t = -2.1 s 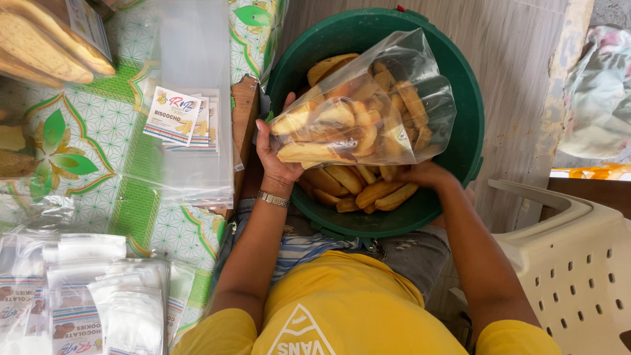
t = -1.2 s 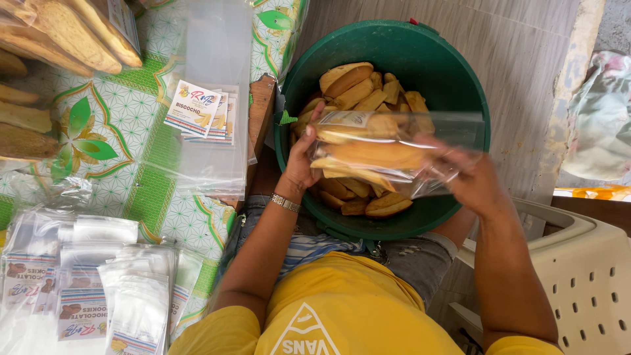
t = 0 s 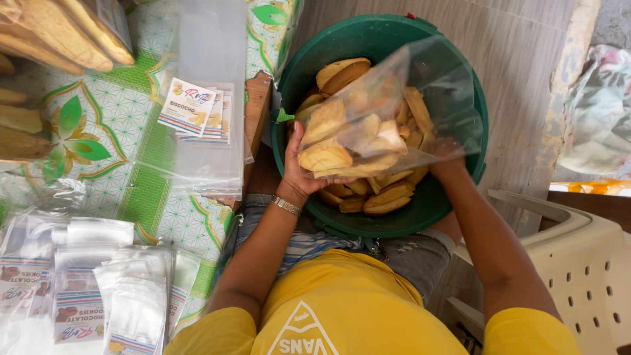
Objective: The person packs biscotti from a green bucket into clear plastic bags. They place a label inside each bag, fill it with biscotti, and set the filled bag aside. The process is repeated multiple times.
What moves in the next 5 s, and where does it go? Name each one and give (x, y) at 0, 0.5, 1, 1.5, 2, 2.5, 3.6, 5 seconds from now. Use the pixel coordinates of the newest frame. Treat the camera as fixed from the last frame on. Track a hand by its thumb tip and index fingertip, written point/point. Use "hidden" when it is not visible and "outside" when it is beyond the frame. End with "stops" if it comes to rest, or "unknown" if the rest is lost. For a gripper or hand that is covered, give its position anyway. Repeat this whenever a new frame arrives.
clear plastic bag of biscotti: (380, 118) (375, 118) (383, 174) (383, 162) (389, 174) (386, 146) (377, 174) (375, 152)
biscotti slice: hidden (530, 80) (370, 196) (373, 186) (360, 197) hidden hidden hidden
left hand: (293, 125)/(338, 126) (291, 122)/(341, 127) (313, 130)/(347, 141) (311, 126)/(348, 138) (313, 127)/(351, 140) (291, 137)/(353, 142) (306, 140)/(345, 142) (313, 135)/(346, 139)
right hand: (434, 151)/(436, 148) (569, 82)/(577, 64) (393, 201)/(383, 181) (401, 196)/(396, 175) (392, 211)/(387, 193) (446, 169)/(429, 164) (455, 188)/(423, 149) (406, 178)/(383, 153)

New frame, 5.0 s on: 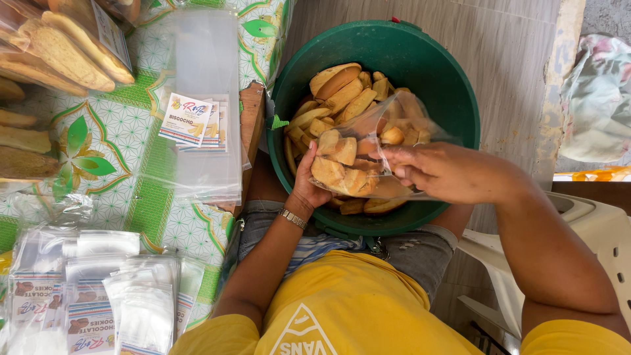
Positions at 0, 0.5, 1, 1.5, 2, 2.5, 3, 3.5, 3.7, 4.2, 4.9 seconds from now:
clear plastic bag of biscotti: (370, 153) (367, 143) (373, 179) hidden outside outside outside stops
clear plastic bag with label: hidden hidden hidden hidden hidden (189, 95) (191, 92) (161, 97) (118, 76) (361, 154) (353, 159)
left hand: (310, 142)/(342, 143) (299, 139)/(346, 143) (377, 205)/(393, 165) (129, 176)/(115, 172) outside (53, 96)/outside (197, 129)/(151, 107) (152, 121)/(140, 110) (124, 113)/(112, 83) (342, 127)/(312, 88) (330, 127)/(338, 144)
right hand: (401, 174)/(377, 153) (393, 196)/(360, 165) (433, 196)/(410, 185) (427, 159)/(443, 128) (430, 127)/(436, 112) (430, 137)/(434, 123) (449, 148)/(450, 139) (441, 152)/(438, 140) (447, 140)/(441, 125) (367, 150)/(359, 138) (335, 140)/(349, 155)

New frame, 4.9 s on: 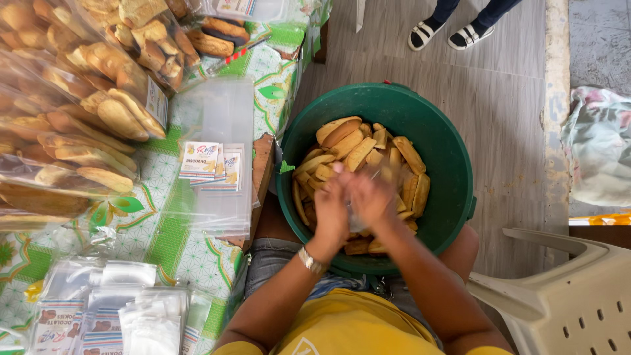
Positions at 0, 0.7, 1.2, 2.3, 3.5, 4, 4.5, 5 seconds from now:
clear plastic bag with label: (360, 197) (371, 208) (370, 216) (365, 168) (385, 240) (373, 220) (370, 240) (391, 234)
left hand: (338, 170)/(347, 185) (366, 196)/(365, 194) (367, 203)/(370, 201) (328, 182)/(340, 145) (330, 179)/(339, 186) (319, 168)/(328, 179) (322, 179)/(329, 183) (324, 193)/(342, 168)
right hand: (342, 180)/(355, 193) (384, 167)/(388, 177) (377, 167)/(382, 173) (402, 171)/(409, 163) (344, 215)/(336, 204) (326, 225)/(325, 222) (327, 233)/(321, 232) (365, 194)/(346, 201)

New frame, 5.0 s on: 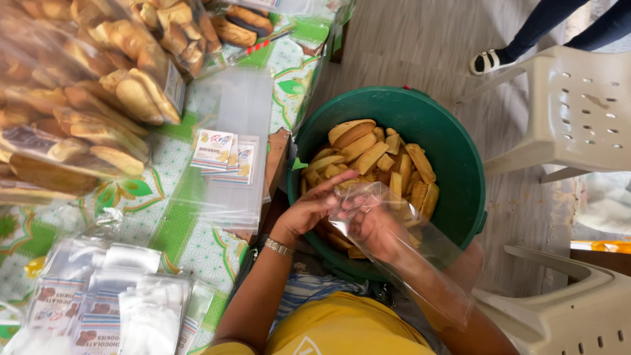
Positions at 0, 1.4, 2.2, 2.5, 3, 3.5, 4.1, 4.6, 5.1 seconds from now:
clear plastic bag with label: (399, 247) (400, 259) (368, 172) (368, 140) (372, 132) (376, 130) (375, 123) stops
handful of biscotti slices: hidden hidden hidden hidden hidden (379, 203) hidden hidden (398, 177)
left hand: (336, 200)/(355, 175) (345, 245)/(351, 193) (279, 177)/(287, 134) (280, 138)/(280, 99) (278, 118)/(298, 96) (297, 116)/(306, 94) (286, 113)/(301, 91) stops
right hand: (376, 204)/(356, 209) (351, 262)/(338, 258) (486, 191)/(469, 181) (365, 230)/(365, 217) (353, 222)/(357, 215) (377, 196)/(382, 193) (378, 178)/(372, 155) (332, 173)/(335, 149) (393, 183)/(401, 181)

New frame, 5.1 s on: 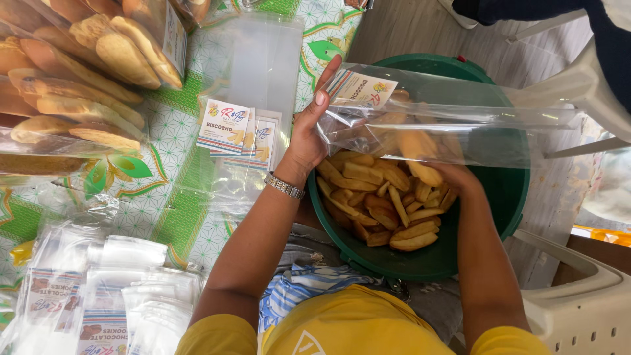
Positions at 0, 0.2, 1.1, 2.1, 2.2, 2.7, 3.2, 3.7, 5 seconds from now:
clear plastic bag with label: (426, 116) (426, 115) (432, 120) (449, 124) (445, 124) (441, 146) (442, 147) (446, 144) (433, 118)
handful of biscotti slices: (419, 156) (424, 157) (386, 156) (573, 145) (516, 144) (429, 168) (421, 151) (443, 141) (400, 116)
left hand: (321, 92)/(336, 57) (321, 91)/(337, 57) (322, 114)/(334, 53) (341, 130)/(340, 55) (344, 122)/(344, 53) (338, 124)/(363, 65) (314, 101)/(362, 65) (319, 107)/(362, 65) (319, 106)/(333, 55)
right hand: (414, 164)/(420, 159) (426, 161)/(439, 151) (386, 166)/(394, 155) (569, 185)/(591, 131) (524, 184)/(525, 148) (463, 182)/(466, 136) (472, 204)/(468, 141) (495, 167)/(520, 163) (499, 161)/(478, 154)

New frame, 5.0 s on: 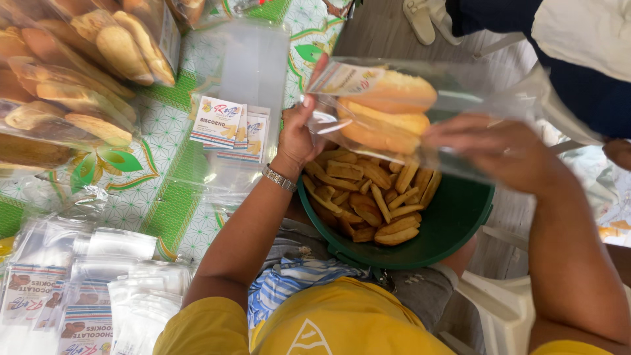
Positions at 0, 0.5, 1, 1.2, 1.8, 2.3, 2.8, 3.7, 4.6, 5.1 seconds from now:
clear plastic bag with label: (414, 113) (412, 105) (408, 105) (411, 110) (423, 113) (403, 130) (417, 132) (409, 121) (404, 109) (419, 113)
handful of biscotti slices: (385, 111) (387, 103) (382, 103) (385, 106) (378, 114) (363, 114) (372, 114) (385, 116) (383, 104) (392, 107)
biscotti slice: hidden hidden (518, 125) (546, 119) (511, 127) (401, 137) (394, 140) (379, 150) (377, 136) (384, 140)
left hand: (311, 98)/(324, 55) (307, 95)/(321, 54) (315, 95)/(320, 54) (319, 99)/(322, 56) (325, 97)/(327, 56) (318, 100)/(338, 61) (331, 107)/(351, 70) (292, 87)/(333, 57) (287, 85)/(325, 56) (295, 82)/(333, 54)
right hand: (472, 151)/(454, 145) (347, 162)/(351, 146) (532, 141)/(545, 130) (584, 139)/(608, 126) (556, 144)/(569, 126) (449, 160)/(435, 122) (445, 156)/(435, 127) (492, 171)/(472, 121) (381, 138)/(383, 118) (387, 128)/(395, 108)

